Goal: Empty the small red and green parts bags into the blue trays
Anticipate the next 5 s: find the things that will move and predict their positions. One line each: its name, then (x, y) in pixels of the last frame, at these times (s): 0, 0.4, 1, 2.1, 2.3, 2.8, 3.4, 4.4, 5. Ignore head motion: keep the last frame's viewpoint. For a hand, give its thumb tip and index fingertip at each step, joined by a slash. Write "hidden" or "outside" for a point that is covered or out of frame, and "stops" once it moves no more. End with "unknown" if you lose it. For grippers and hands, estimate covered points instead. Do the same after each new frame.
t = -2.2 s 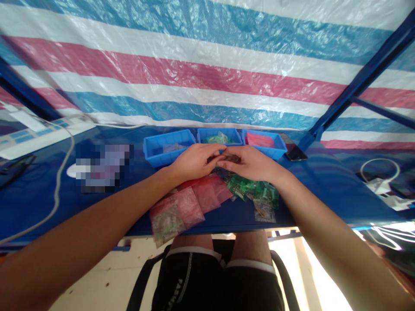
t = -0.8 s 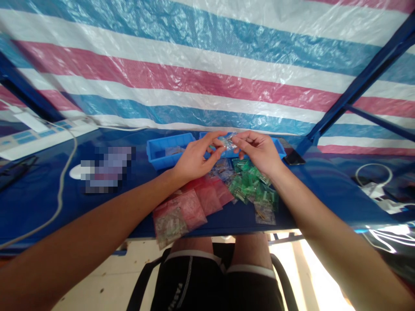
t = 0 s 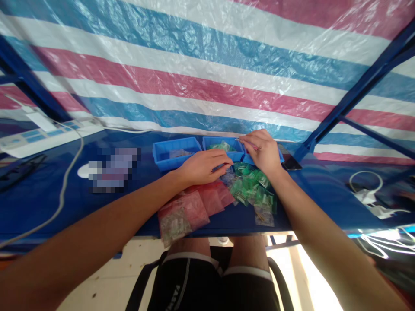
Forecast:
small clear bluish parts bag: (241, 143) (226, 148) hidden hidden hidden hidden hidden hidden hidden
red parts bag: (174, 223) (174, 223) (174, 223) (207, 263) (217, 251) hidden hidden hidden hidden
red parts bag: (195, 209) (195, 209) (195, 209) (195, 209) (195, 209) (201, 203) (206, 174) (220, 162) (225, 156)
left hand: (229, 168)/(233, 167) (223, 157)/(229, 154) (196, 139)/(195, 139) (208, 148)/(201, 156) (209, 149)/(202, 158) (213, 152)/(207, 160) (213, 151)/(215, 154) (219, 161)/(230, 148) (225, 161)/(223, 156)
right hand: (244, 143)/(238, 140) (233, 149)/(227, 147) (216, 186)/(206, 168) (201, 181)/(197, 180) (204, 180)/(202, 181) (208, 212)/(198, 186) (217, 171)/(216, 175) (233, 142)/(229, 146) (236, 138)/(232, 142)

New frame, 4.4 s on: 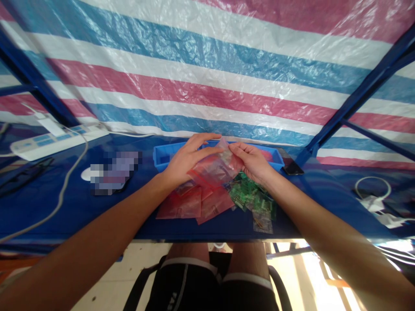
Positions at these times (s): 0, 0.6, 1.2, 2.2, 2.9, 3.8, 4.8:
red parts bag: (215, 167) (220, 161) (217, 155) (220, 157) (220, 152) (218, 156) (221, 155)
left hand: (217, 165)/(228, 153) (223, 165)/(221, 160) (213, 149)/(207, 141) (218, 152)/(216, 146) (217, 150)/(214, 146) (217, 149)/(211, 149) (218, 152)/(218, 141)
right hand: (230, 146)/(228, 150) (234, 143)/(231, 146) (229, 154)/(229, 149) (227, 155)/(229, 145) (226, 154)/(230, 150) (225, 155)/(228, 153) (229, 149)/(230, 150)

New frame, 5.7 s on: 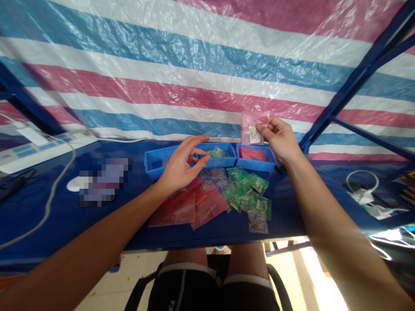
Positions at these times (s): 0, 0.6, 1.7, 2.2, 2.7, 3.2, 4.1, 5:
red parts bag: (254, 129) (249, 151) (261, 156) stops
small clear bluish parts bag: (207, 175) (212, 175) (214, 158) (216, 157) (212, 160) (216, 158) stops
left hand: (211, 159)/(212, 141) (215, 172)/(221, 169) (212, 165)/(217, 153) (211, 163)/(212, 148) (211, 169)/(216, 152) (206, 163)/(212, 144) (212, 167)/(216, 163) (211, 165)/(216, 160)
right hand: (256, 126)/(260, 129) (243, 151)/(250, 149) (228, 163)/(226, 149) (222, 154)/(224, 153) (215, 168)/(211, 165) (217, 165)/(212, 151) (220, 156)/(216, 156) (219, 163)/(216, 149)

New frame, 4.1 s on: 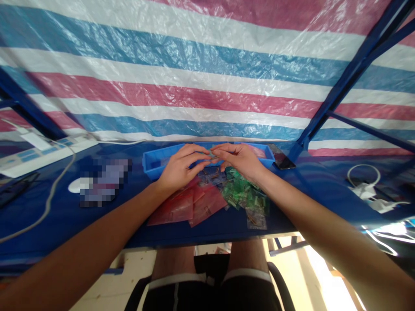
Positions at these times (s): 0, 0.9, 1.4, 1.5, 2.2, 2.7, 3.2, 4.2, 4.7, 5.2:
small clear bluish parts bag: (213, 156) (213, 157) (212, 157) (208, 155) (213, 157) (213, 155) (213, 157) (181, 157) hidden hidden
red parts bag: (207, 204) (207, 204) (207, 204) (207, 204) (207, 204) (207, 204) (207, 204) (204, 201) (211, 175) (217, 169)
left hand: (208, 166)/(212, 161) (207, 163)/(212, 158) (208, 163)/(210, 152) (208, 163)/(207, 139) (208, 164)/(212, 161) (207, 163)/(209, 149) (208, 165)/(212, 161) (192, 153)/(194, 151) (201, 162)/(212, 151) (208, 176)/(221, 156)
right hand: (215, 154)/(212, 154) (214, 162)/(213, 148) (213, 160)/(213, 159) (214, 158)/(216, 158) (216, 158)/(215, 152) (218, 151)/(221, 152) (217, 158)/(218, 153) (207, 201)/(203, 190) (215, 158)/(211, 160) (218, 152)/(215, 155)

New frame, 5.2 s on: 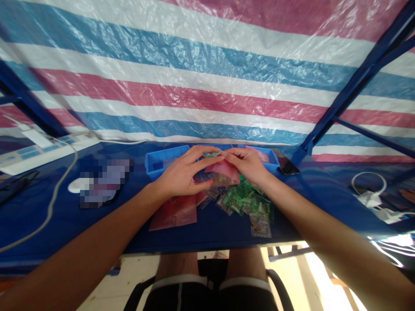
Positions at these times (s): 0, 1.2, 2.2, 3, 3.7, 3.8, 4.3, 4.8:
red parts bag: (222, 172) (213, 166) (214, 169) (213, 169) (220, 158) (220, 158) (217, 166) (213, 165)
left hand: (212, 178)/(226, 159) (211, 166)/(211, 138) unknown
right hand: (223, 155)/(219, 158) (220, 160)/(220, 158) (221, 156)/(222, 157) (220, 160)/(220, 159) (227, 151)/(228, 152) (226, 151)/(228, 152) (222, 155)/(223, 157) (219, 160)/(220, 159)

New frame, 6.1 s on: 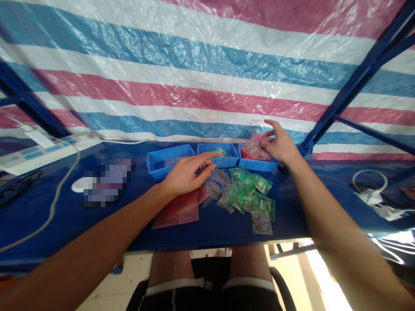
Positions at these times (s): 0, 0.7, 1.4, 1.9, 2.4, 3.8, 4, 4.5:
small clear bluish parts bag: (220, 176) (220, 176) (220, 176) (220, 176) (216, 183) (223, 159) (225, 156) (220, 156)
left hand: (214, 169)/(220, 155) (216, 172)/(222, 160) (215, 171)/(221, 162) (215, 169)/(219, 162) (206, 158)/(208, 156) (214, 167)/(219, 153) (218, 171)/(223, 155) (218, 170)/(224, 161)
right hand: (261, 142)/(262, 127) (257, 141)/(258, 144) (257, 139)/(258, 141) (245, 143)/(246, 141) (214, 193)/(206, 185) (226, 154)/(225, 152) (227, 152)/(227, 148) (226, 154)/(228, 151)

